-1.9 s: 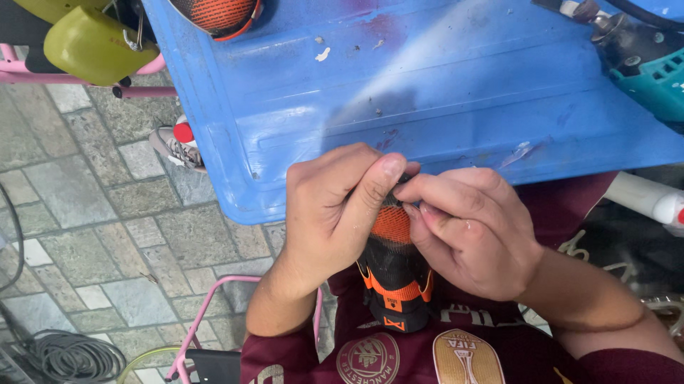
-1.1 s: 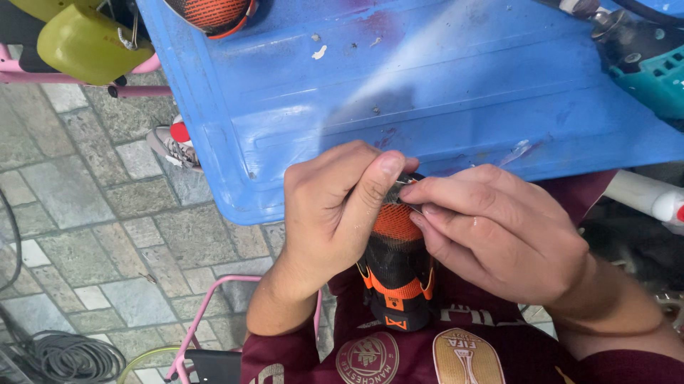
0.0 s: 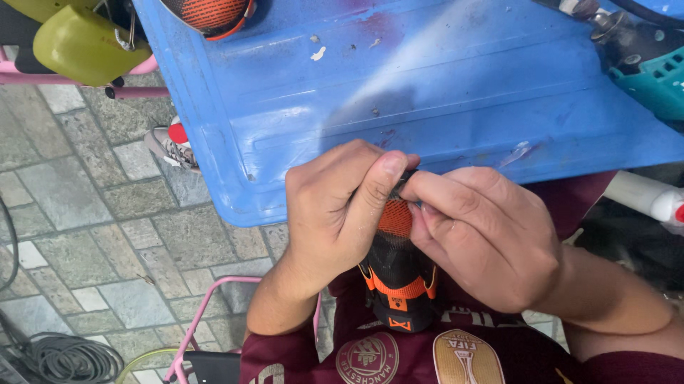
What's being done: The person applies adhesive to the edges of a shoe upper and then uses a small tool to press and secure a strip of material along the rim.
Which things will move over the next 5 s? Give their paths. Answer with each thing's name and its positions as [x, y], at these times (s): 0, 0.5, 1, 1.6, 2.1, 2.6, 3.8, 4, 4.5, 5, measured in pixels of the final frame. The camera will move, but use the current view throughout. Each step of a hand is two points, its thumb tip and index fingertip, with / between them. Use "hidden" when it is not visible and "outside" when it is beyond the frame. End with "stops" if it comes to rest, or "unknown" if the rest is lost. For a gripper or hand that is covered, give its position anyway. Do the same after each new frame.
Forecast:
small blade with yellow handle: [418, 204] [421, 201] hidden hidden hidden [430, 215] hidden hidden hidden hidden
right hand: [412, 193]/[429, 197] [416, 200]/[442, 207] [422, 206]/[428, 195] [420, 195]/[430, 195] [408, 182]/[429, 199] [426, 213]/[462, 220] [414, 202]/[419, 189] [409, 191]/[417, 186] [407, 205]/[417, 193] [411, 194]/[425, 191]

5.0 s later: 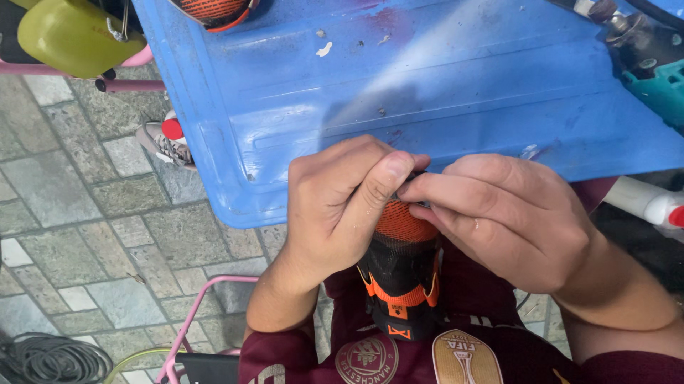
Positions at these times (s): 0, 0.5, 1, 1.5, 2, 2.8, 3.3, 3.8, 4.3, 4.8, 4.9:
black and orange sneaker: [401, 258] [402, 257] [401, 259] [401, 259] [400, 258] [397, 283] [403, 279] [406, 277] [398, 289] [393, 294] [391, 291]
small blade with yellow handle: hidden hidden hidden hidden hidden [509, 180] [500, 218] [496, 194] [440, 172] [424, 186] [417, 184]
left hand: [402, 157]/[413, 163] [404, 160]/[416, 168] [404, 158]/[415, 165] [400, 157]/[410, 170] [399, 156]/[408, 172] [391, 204]/[406, 196] [374, 226]/[370, 189] [383, 245]/[388, 234] [337, 301]/[350, 238] [337, 304]/[350, 249] [342, 287]/[351, 244]
right hand: [418, 198]/[434, 196] [418, 207]/[438, 202] [416, 207]/[431, 198] [416, 200]/[432, 197] [418, 191]/[435, 198] [463, 218]/[488, 165] [420, 248]/[478, 221] [418, 195]/[469, 194] [372, 209]/[419, 191] [353, 217]/[398, 193] [362, 220]/[402, 198]

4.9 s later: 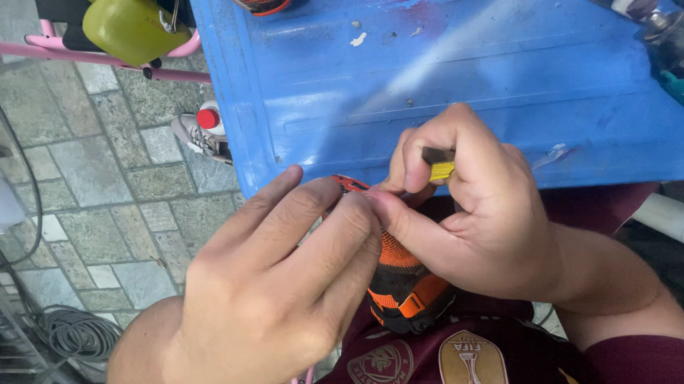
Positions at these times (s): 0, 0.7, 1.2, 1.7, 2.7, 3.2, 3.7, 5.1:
black and orange sneaker: [406, 265] [395, 263] [393, 266] [393, 266] [403, 253] [406, 228] [424, 232] [426, 234]
small blade with yellow handle: [439, 163] [441, 164] [448, 167] [455, 174] [469, 176] [469, 160] [515, 143] [435, 190]
left hand: [358, 257]/[371, 213] [353, 208]/[340, 204] [348, 209]/[329, 200] [358, 212]/[333, 209] [298, 187]/[290, 188] [401, 290]/[413, 294] [397, 367]/[419, 360] [411, 198]/[360, 173]
right hand: [381, 198]/[423, 174] [367, 201]/[416, 180] [368, 199]/[425, 185] [375, 204]/[432, 184] [418, 198]/[486, 168] [424, 197]/[487, 158] [445, 153]/[491, 140] [445, 194]/[453, 183]

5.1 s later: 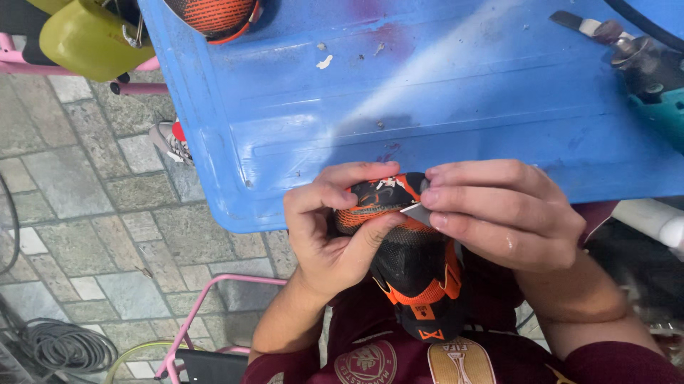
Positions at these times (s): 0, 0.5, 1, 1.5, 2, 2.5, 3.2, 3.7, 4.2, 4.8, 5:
right hand: [430, 217]/[437, 209] [427, 214]/[433, 221] [420, 210]/[424, 215] [419, 214]/[421, 218] [421, 222]/[426, 205] [424, 223]/[426, 218] [423, 223]/[426, 215] [423, 218]/[428, 212] [418, 221]/[422, 212] [416, 225]/[427, 218] [415, 222]/[428, 216]

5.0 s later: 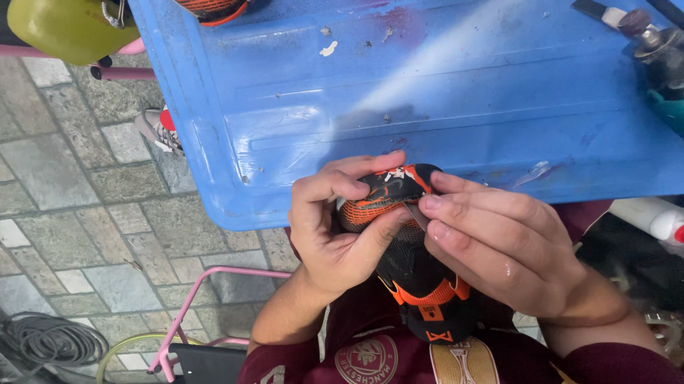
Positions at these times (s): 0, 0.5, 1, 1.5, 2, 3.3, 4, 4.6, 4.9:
small blade with yellow handle: [418, 215] [421, 212] [424, 215] [418, 213] [415, 211] [419, 208] [466, 199] [428, 227] [425, 225]
left hand: [404, 213]/[355, 187] [405, 213]/[355, 189] [407, 214]/[357, 189] [405, 211]/[355, 188] [402, 210]/[352, 187] [409, 208]/[356, 188] [404, 202]/[391, 166] [396, 179]/[390, 184] [397, 179]/[392, 179]
right hand: [423, 225]/[439, 221] [425, 216]/[439, 214] [430, 219]/[442, 210] [425, 221]/[437, 216] [417, 218]/[429, 212] [420, 205]/[435, 208] [449, 199]/[488, 192] [425, 224]/[437, 222] [427, 225]/[434, 216]

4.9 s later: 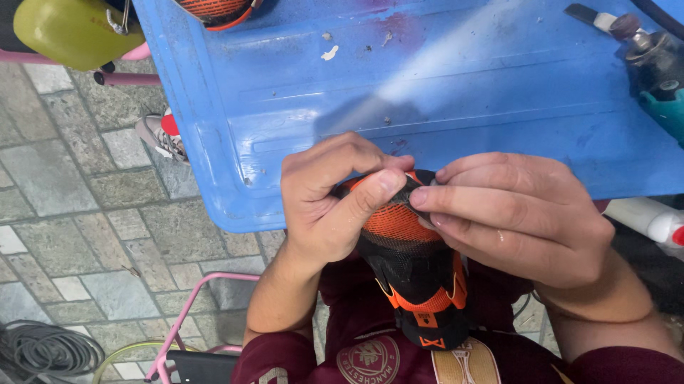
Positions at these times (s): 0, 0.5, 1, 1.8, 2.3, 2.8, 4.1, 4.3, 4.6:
small blade with yellow handle: [424, 215] [423, 215] [419, 215] [420, 210] [419, 209] [423, 203] [419, 198] [419, 203] [442, 222]
left hand: [396, 174]/[391, 175] [395, 175]/[390, 173] [394, 176]/[389, 169] [392, 177]/[387, 171] [393, 175]/[386, 167] [394, 176]/[388, 167] [391, 172]/[387, 162] [392, 175]/[387, 163] [391, 166]/[387, 171]
right hand: [426, 216]/[432, 206] [433, 223]/[436, 205] [420, 216]/[433, 211] [420, 213]/[438, 202] [416, 214]/[433, 203] [421, 206]/[441, 197] [408, 200]/[432, 198] [409, 205]/[435, 205] [432, 229]/[461, 222]

